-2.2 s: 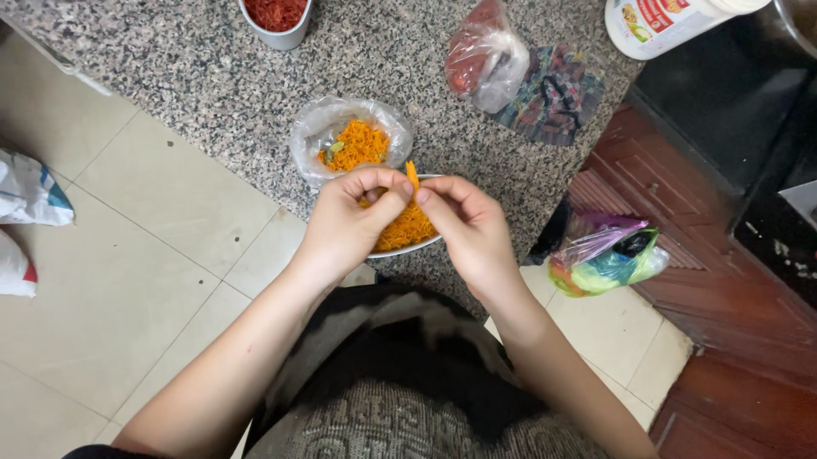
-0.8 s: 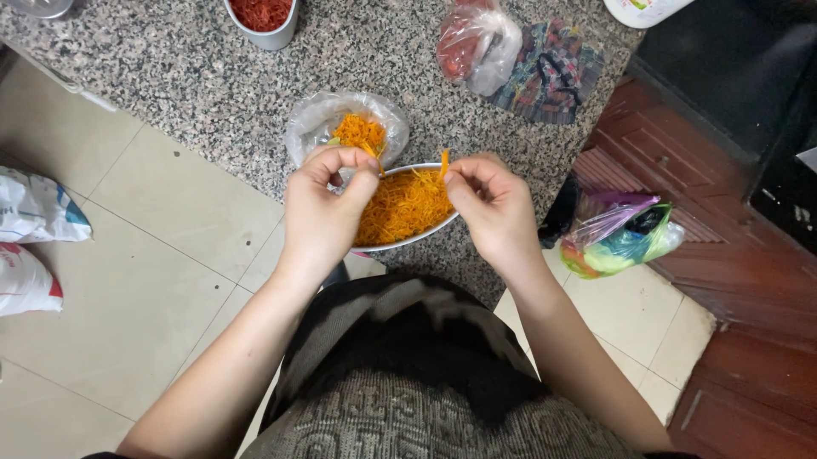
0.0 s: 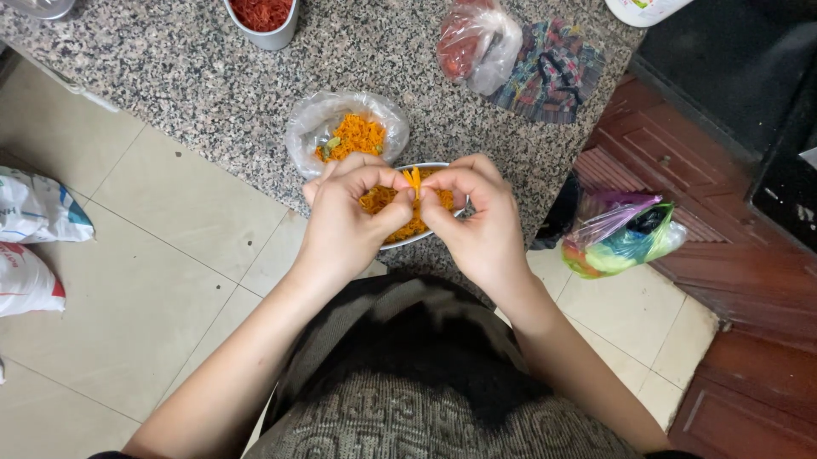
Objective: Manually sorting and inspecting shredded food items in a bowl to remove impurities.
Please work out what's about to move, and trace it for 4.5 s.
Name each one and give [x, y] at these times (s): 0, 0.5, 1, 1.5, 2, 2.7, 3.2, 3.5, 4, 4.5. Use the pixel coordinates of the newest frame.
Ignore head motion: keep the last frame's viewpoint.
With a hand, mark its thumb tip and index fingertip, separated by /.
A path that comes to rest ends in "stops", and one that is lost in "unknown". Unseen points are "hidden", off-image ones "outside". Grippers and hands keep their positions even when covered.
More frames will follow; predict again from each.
right hand: [427, 198]/[430, 188] [440, 189]/[440, 186] [426, 196]/[428, 187] [443, 190]/[442, 186] [431, 196]/[432, 188] [432, 195]/[429, 191] [434, 184]/[433, 179] [424, 199]/[422, 189] [440, 192]/[444, 186] [439, 187]/[435, 179]

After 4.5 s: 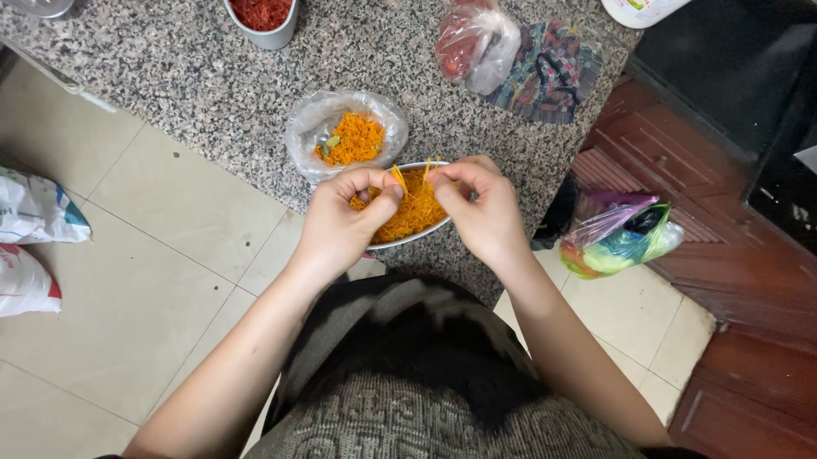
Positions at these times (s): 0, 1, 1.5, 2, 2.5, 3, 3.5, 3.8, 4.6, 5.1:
thick orange shredded food strip: [400, 180] [400, 182] [401, 186] [411, 185] [409, 183] [412, 186] [418, 182] [410, 185] [415, 182] [403, 183]
left hand: [397, 193]/[399, 195] [396, 198]/[394, 195] [397, 204]/[391, 200] [402, 204]/[396, 198] [399, 202]/[396, 194] [408, 205]/[396, 198] [406, 202]/[399, 193] [401, 202]/[398, 196] [414, 203]/[402, 194] [391, 199]/[389, 191]
right hand: [437, 186]/[433, 177] [413, 195]/[411, 186] [412, 199]/[415, 190] [420, 199]/[419, 196] [420, 195]/[423, 189] [421, 200]/[425, 188] [427, 194]/[426, 189] [444, 181]/[442, 178] [420, 198]/[428, 189] [443, 180]/[447, 173]

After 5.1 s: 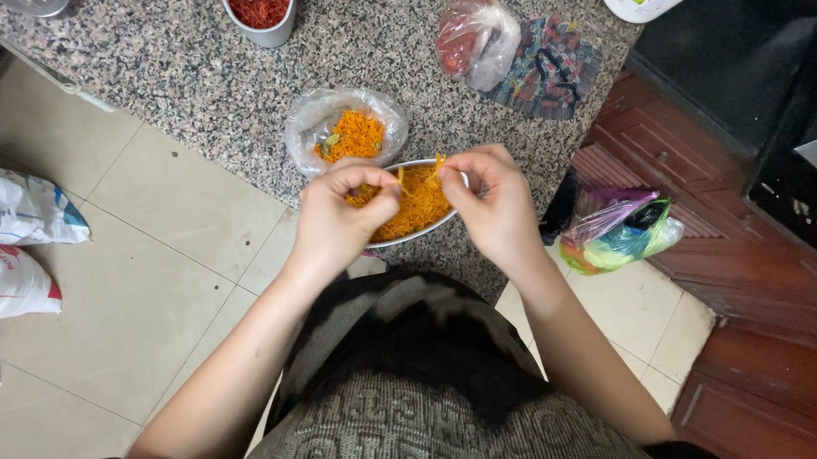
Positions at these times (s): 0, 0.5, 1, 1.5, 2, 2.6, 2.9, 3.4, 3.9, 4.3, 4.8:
thin orange food strand: hidden hidden hidden hidden [374, 182] [404, 191] [404, 190] [405, 190] [401, 191] [405, 187] hidden
left hand: [392, 195]/[390, 188] [380, 213]/[373, 204] [349, 204]/[346, 198] [356, 187]/[351, 181] [368, 189]/[362, 187] [389, 205]/[385, 199] [372, 216]/[376, 202] [397, 197]/[396, 192] [391, 196]/[391, 193] [390, 197]/[388, 191] [361, 210]/[356, 202]
right hand: [444, 177]/[448, 169] [442, 188]/[441, 178] [426, 197]/[446, 199] [428, 200]/[438, 196] [424, 191]/[428, 186] [420, 197]/[424, 190] [426, 190]/[426, 190] [414, 195]/[410, 196] [408, 198]/[406, 199] [422, 192]/[418, 187] [429, 192]/[427, 185]

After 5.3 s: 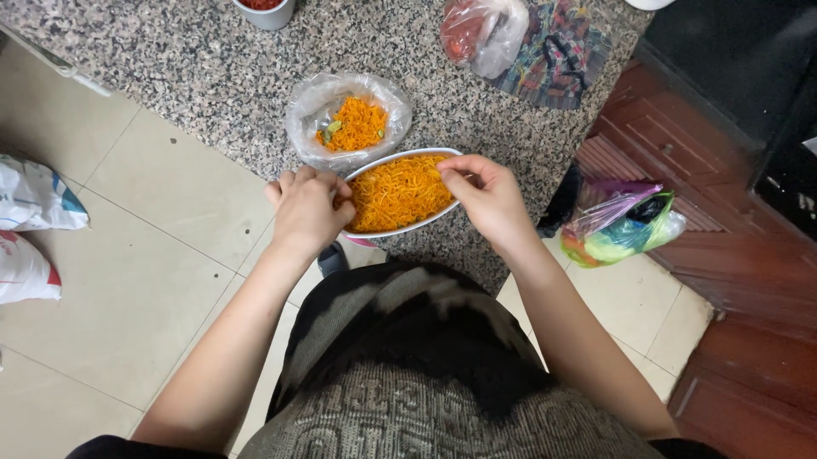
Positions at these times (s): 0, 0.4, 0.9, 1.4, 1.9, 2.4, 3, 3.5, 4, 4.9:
small green leaf: [333, 126] [333, 126] [351, 123] [367, 120] [407, 175] [420, 184] [414, 189] stops
thin orange food strand: hidden hidden hidden hidden hidden hidden hidden hidden [376, 117] [419, 163]
left hand: [347, 211]/[344, 198] [331, 148]/[329, 145] [332, 123]/[320, 107] [356, 116]/[360, 116] [396, 176]/[404, 177] [365, 202]/[367, 192] [353, 170]/[351, 159] [371, 125]/[375, 110] [365, 116]/[367, 125] [404, 180]/[408, 173]
right hand: [447, 174]/[441, 168] [456, 175]/[448, 168] [466, 180]/[457, 173] [442, 177]/[436, 169] [416, 183]/[411, 181] [428, 192]/[427, 184] [440, 188]/[440, 177] [458, 188]/[460, 175] [432, 175]/[433, 163] [436, 173]/[432, 167]

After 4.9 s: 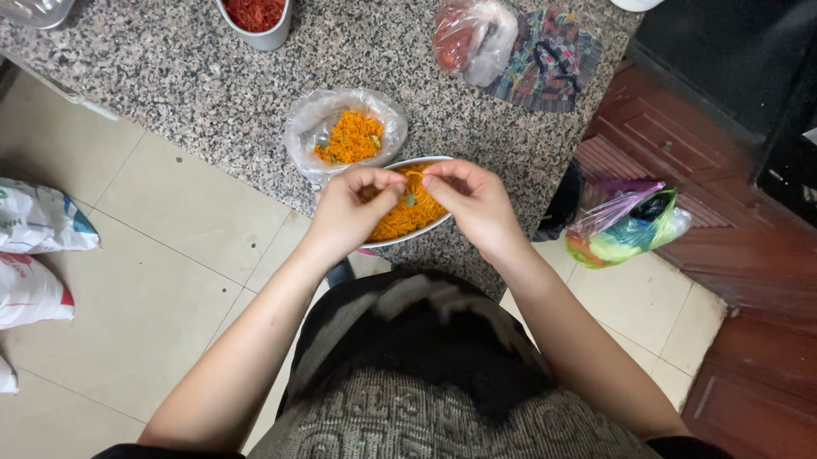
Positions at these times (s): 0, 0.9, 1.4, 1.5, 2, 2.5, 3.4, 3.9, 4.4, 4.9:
orange shredded food piece: hidden hidden hidden hidden hidden hidden hidden hidden [346, 129] [421, 170]
left hand: [398, 191]/[403, 184] [405, 193]/[399, 184] [405, 191]/[399, 184] [399, 186]/[396, 182] [402, 193]/[397, 186] [377, 206]/[373, 202] [344, 137]/[342, 130] [339, 124]/[342, 136] [346, 140]/[350, 144] [408, 178]/[416, 180]
right hand: [429, 183]/[425, 176] [414, 188]/[421, 179] [428, 180]/[431, 174] [438, 174]/[438, 169] [415, 191]/[420, 182] [436, 178]/[428, 179] [431, 204]/[441, 197] [443, 205]/[449, 195] [434, 184]/[437, 174] [431, 179]/[428, 173]

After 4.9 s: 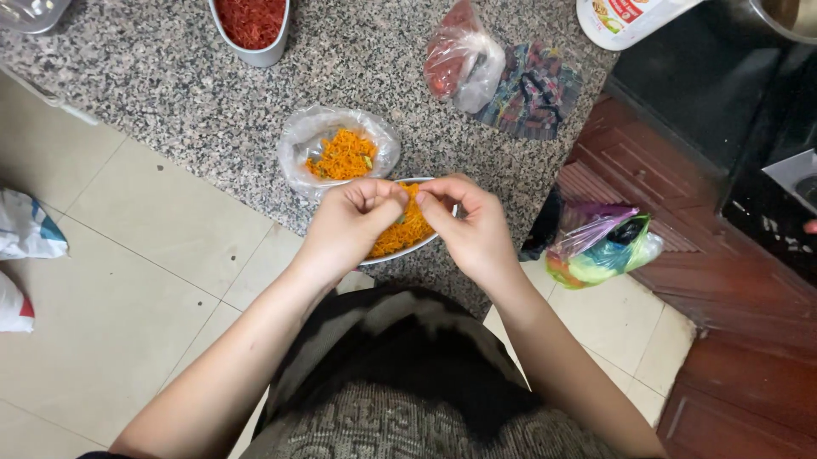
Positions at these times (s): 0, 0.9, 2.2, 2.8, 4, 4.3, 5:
left hand: [400, 200]/[407, 201] [381, 185]/[376, 160] [406, 211]/[404, 210] [413, 220]/[401, 210] [398, 205]/[400, 205] [373, 197]/[382, 199] [366, 225]/[363, 217]
right hand: [422, 202]/[419, 195] [430, 196]/[426, 193] [427, 212]/[428, 205] [435, 206]/[424, 199] [436, 201]/[430, 196] [455, 196]/[448, 192] [441, 215]/[442, 204]

